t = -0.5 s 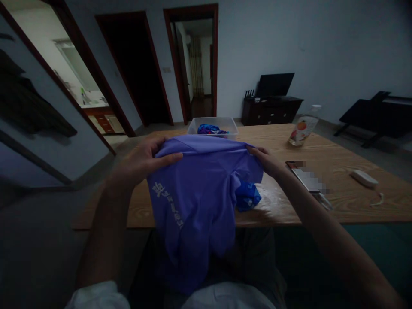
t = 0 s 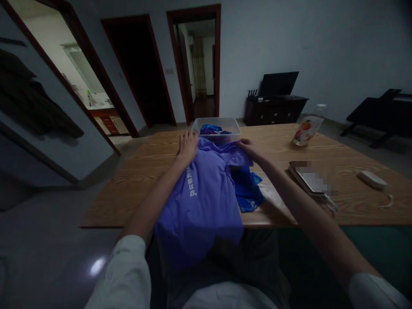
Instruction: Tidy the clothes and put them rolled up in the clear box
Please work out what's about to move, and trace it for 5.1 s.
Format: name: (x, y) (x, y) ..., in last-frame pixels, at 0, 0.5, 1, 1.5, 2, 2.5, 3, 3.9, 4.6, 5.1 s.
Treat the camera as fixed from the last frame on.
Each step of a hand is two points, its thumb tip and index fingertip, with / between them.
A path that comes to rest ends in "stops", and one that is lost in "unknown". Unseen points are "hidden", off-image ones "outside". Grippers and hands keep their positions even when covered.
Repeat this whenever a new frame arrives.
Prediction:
left hand: (199, 142)/(201, 135) (223, 155)/(224, 152) (225, 157)/(222, 157) (227, 159)/(224, 160) (228, 159)/(226, 158) stops
right hand: (234, 143)/(235, 144) (234, 154)/(229, 149) (233, 155)/(232, 157) (230, 158)/(230, 162) (230, 159)/(229, 157) (230, 160)/(229, 159) stops

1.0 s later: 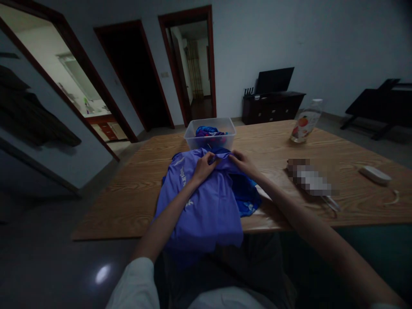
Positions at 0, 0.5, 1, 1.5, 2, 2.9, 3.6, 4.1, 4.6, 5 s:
right hand: (228, 156)/(227, 158) (225, 160)/(226, 164) stops

